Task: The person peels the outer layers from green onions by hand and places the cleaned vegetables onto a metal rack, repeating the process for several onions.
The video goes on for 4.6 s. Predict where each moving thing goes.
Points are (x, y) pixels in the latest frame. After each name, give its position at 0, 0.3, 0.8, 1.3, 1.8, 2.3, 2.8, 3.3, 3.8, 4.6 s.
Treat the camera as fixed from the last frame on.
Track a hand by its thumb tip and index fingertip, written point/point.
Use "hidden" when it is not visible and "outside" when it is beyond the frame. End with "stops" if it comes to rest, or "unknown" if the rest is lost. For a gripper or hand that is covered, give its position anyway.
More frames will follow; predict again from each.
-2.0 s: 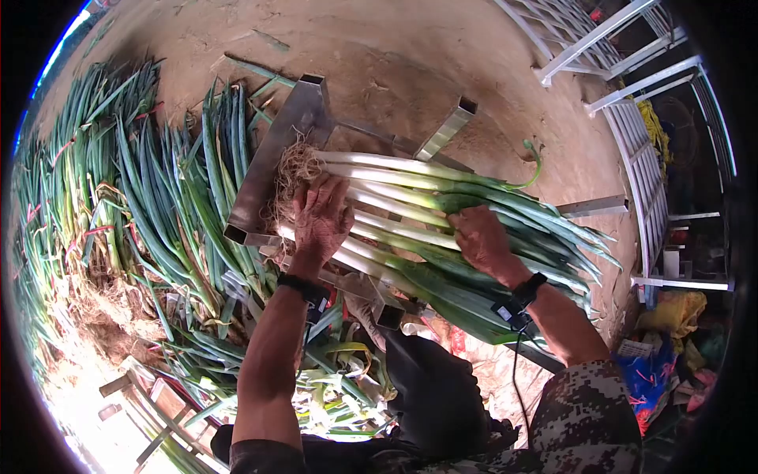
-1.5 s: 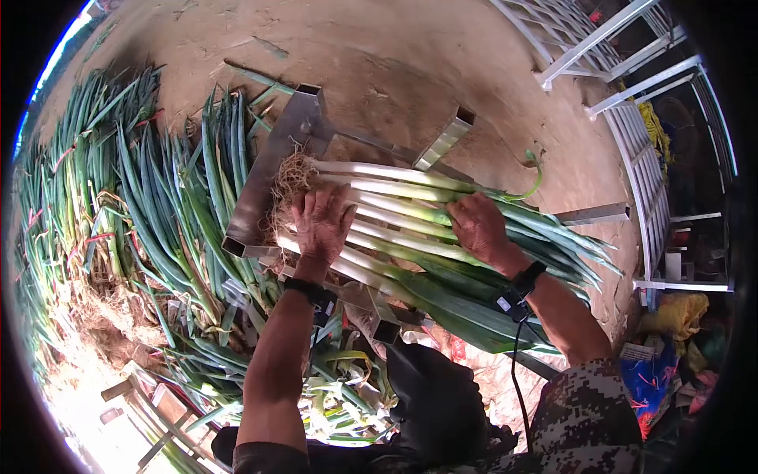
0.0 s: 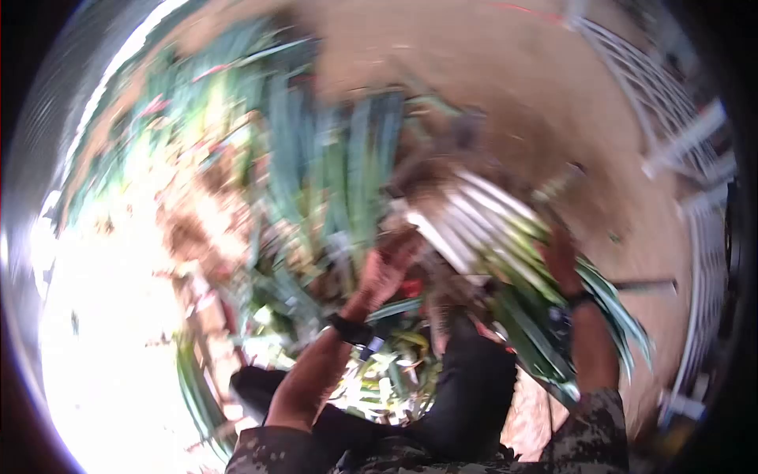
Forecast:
large green onion with roots: hidden (301, 245) (301, 245) (297, 244) (284, 245) (201, 271) (210, 277) (198, 300) (164, 339) (207, 278)
left hand: (398, 245)/(408, 231) (338, 333)/(340, 330) (327, 301)/(324, 292) (333, 308)/(322, 306) (312, 305)/(315, 303) (220, 326)/(240, 319) (199, 335)/(223, 323) (163, 340)/(177, 323) (202, 437)/(212, 413) (235, 344)/(240, 330)
right hand: (538, 244)/(554, 223) (547, 201)/(551, 184) (265, 295)/(258, 273) (266, 285)/(265, 273) (252, 291)/(249, 278) (247, 281)/(242, 268) (285, 337)/(271, 323) (258, 295)/(245, 286) (233, 292)/(236, 304) (212, 321)/(220, 299)

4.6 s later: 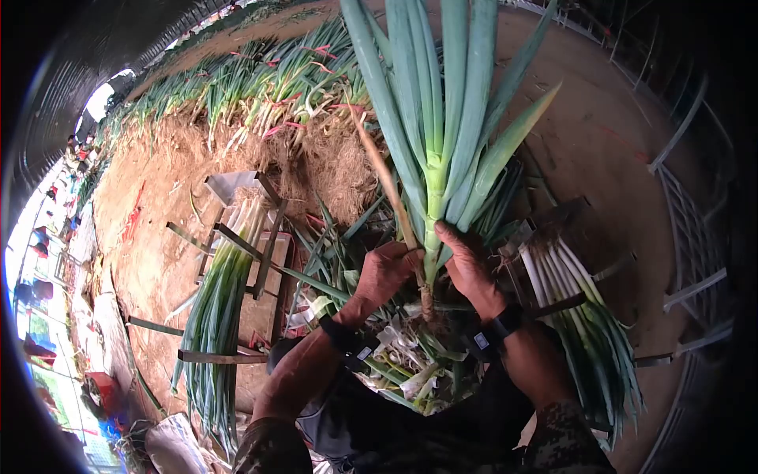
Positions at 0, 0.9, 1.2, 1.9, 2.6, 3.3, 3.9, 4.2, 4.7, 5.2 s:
large green onion with roots: (435, 196) (412, 203) (392, 209) (353, 211) (310, 209) (346, 189) (355, 187) (344, 194) stops
left hand: (424, 259)/(419, 253) (399, 245)/(398, 245) (377, 222)/(381, 217) (363, 212)/(370, 217) (315, 210)/(324, 203) (360, 226)/(377, 225) (391, 262)/(395, 262) (361, 222)/(368, 227) (355, 230)/(366, 233) (379, 253)/(383, 258)
right hand: (443, 224)/(436, 216) (424, 244)/(414, 232) (417, 237)/(411, 235) (418, 244)/(409, 246) (435, 252)/(446, 227) (392, 276)/(395, 259) (406, 257)/(400, 252) (399, 268)/(400, 249) (397, 266)/(399, 245) (406, 263)/(397, 254)

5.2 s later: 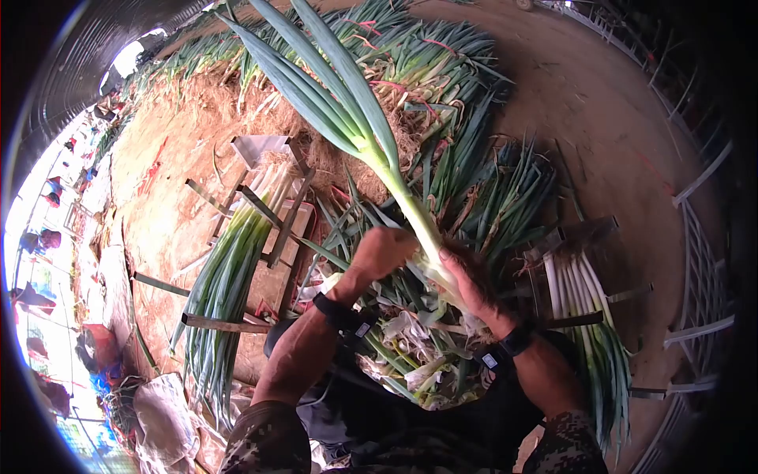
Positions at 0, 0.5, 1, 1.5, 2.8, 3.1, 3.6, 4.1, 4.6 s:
large green onion with roots: (383, 168) (372, 164) (358, 176) (388, 170) (334, 181) (344, 182) (312, 203) (273, 198) (304, 185)
left hand: (415, 239)/(417, 244) (403, 221)/(410, 198) (418, 222)/(418, 219) (438, 267)/(437, 255) (319, 181)/(345, 170) (334, 190)/(359, 178) (283, 190)/(328, 171) (239, 186)/(286, 166) (281, 179)/(324, 170)
right hand: (443, 254)/(433, 243) (433, 253)/(430, 235) (426, 262)/(427, 241) (444, 252)/(442, 226) (431, 278)/(426, 265) (386, 250)/(389, 238) (373, 290)/(370, 260) (420, 330)/(431, 328) (392, 318)/(403, 305)

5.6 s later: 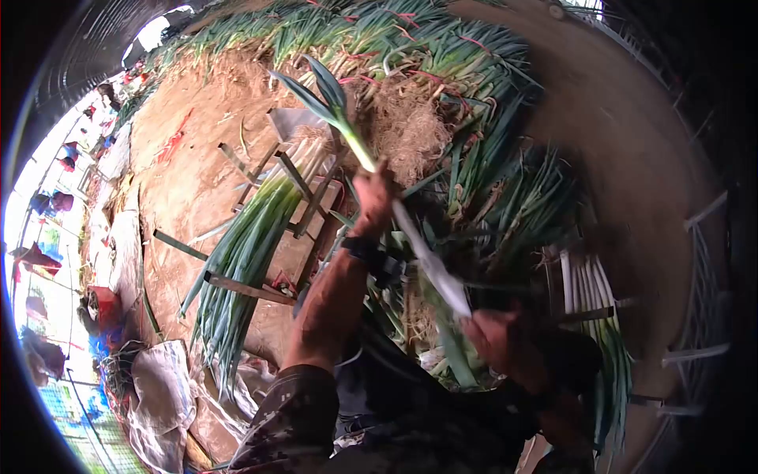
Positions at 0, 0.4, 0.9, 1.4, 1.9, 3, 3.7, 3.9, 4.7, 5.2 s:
large green onion with roots: (354, 142) (302, 116) (308, 125) (314, 135) (296, 114) (317, 130) (335, 125) (331, 120) (305, 126) (294, 136)
thin strip of onion skin: hidden hidden hidden hidden hidden hidden (442, 209) (487, 187) (408, 282) (408, 282)
left hand: (380, 155)/(380, 170) (350, 131)/(355, 144) (340, 135)/(357, 130) (351, 139)/(358, 151) (346, 131)/(354, 143) (321, 145)/(350, 146) (338, 145)/(381, 137) (328, 145)/(383, 138) (306, 143)/(348, 135) (295, 149)/(339, 138)
right hand: (467, 327)/(480, 333) (484, 305)/(490, 279) (439, 241)/(434, 232) (469, 309)/(481, 312) (460, 264)/(460, 250) (440, 247)/(440, 242) (478, 223)/(476, 224) (506, 221)/(507, 213) (447, 259)/(443, 256) (443, 270)/(442, 259)

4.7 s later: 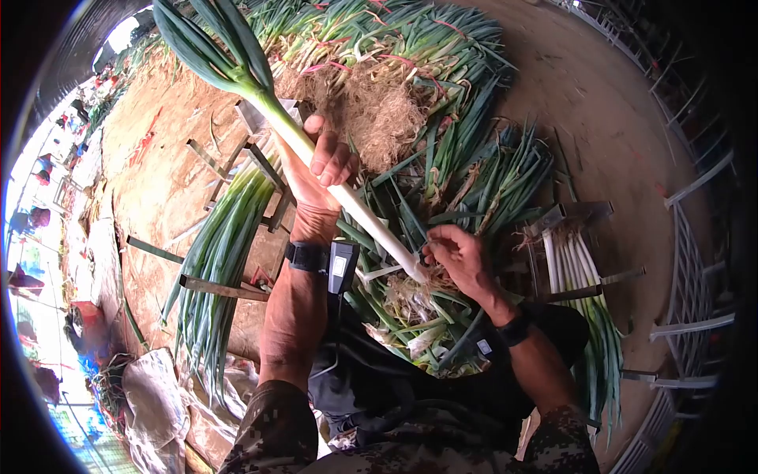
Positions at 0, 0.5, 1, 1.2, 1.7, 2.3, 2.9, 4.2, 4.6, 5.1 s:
large green onion with roots: (272, 111) (261, 123) (268, 119) (263, 120) (261, 123) (288, 117) (270, 117) (322, 109) (441, 152) (491, 235)
left hand: (275, 131)/(320, 118) (263, 137)/(310, 122) (270, 134)/(305, 126) (266, 134)/(300, 122) (267, 134)/(289, 115) (289, 127)/(313, 129) (273, 134)/(299, 110) (328, 133)/(363, 132) (431, 185)/(421, 181) (452, 236)/(450, 218)
right hand: (430, 245)/(425, 242) (427, 256)/(425, 246) (434, 246)/(430, 245) (454, 239)/(452, 234) (422, 257)/(427, 246) (419, 249)/(422, 251) (438, 251)/(436, 252) (457, 234)/(452, 228) (481, 209)/(477, 190) (528, 250)/(527, 236)

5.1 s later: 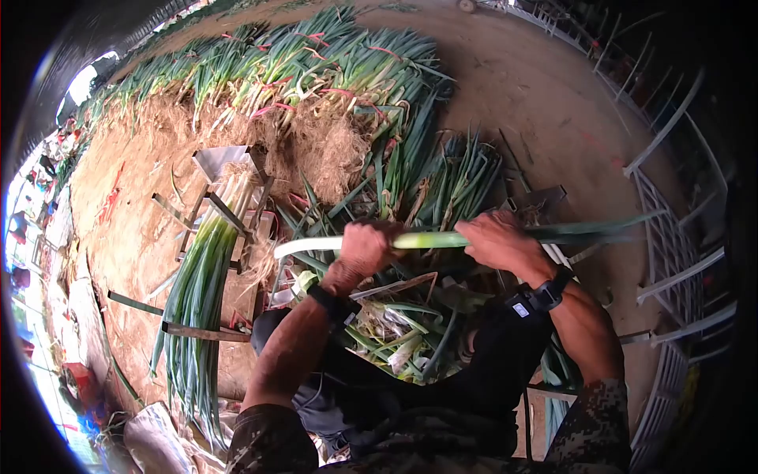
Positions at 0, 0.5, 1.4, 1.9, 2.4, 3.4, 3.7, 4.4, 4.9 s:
large green onion with roots: (436, 241) (524, 250) (591, 273) (595, 282) (601, 275) (577, 281) (574, 282) (573, 269) (573, 269)
left hand: (400, 248)/(396, 233) (363, 226)/(347, 193) (461, 246)/(460, 241) (559, 258)/(565, 250) (561, 265)/(567, 258) (559, 266)/(568, 260) (559, 268)/(568, 249) (545, 250)/(544, 226) (542, 262)/(542, 234)
right hand: (474, 247)/(471, 234) (554, 272)/(557, 258) (603, 293)/(605, 287) (604, 305)/(609, 287) (607, 289)/(609, 272) (582, 285)/(582, 285) (580, 288)/(581, 288) (567, 286)/(579, 275) (565, 288)/(578, 275)

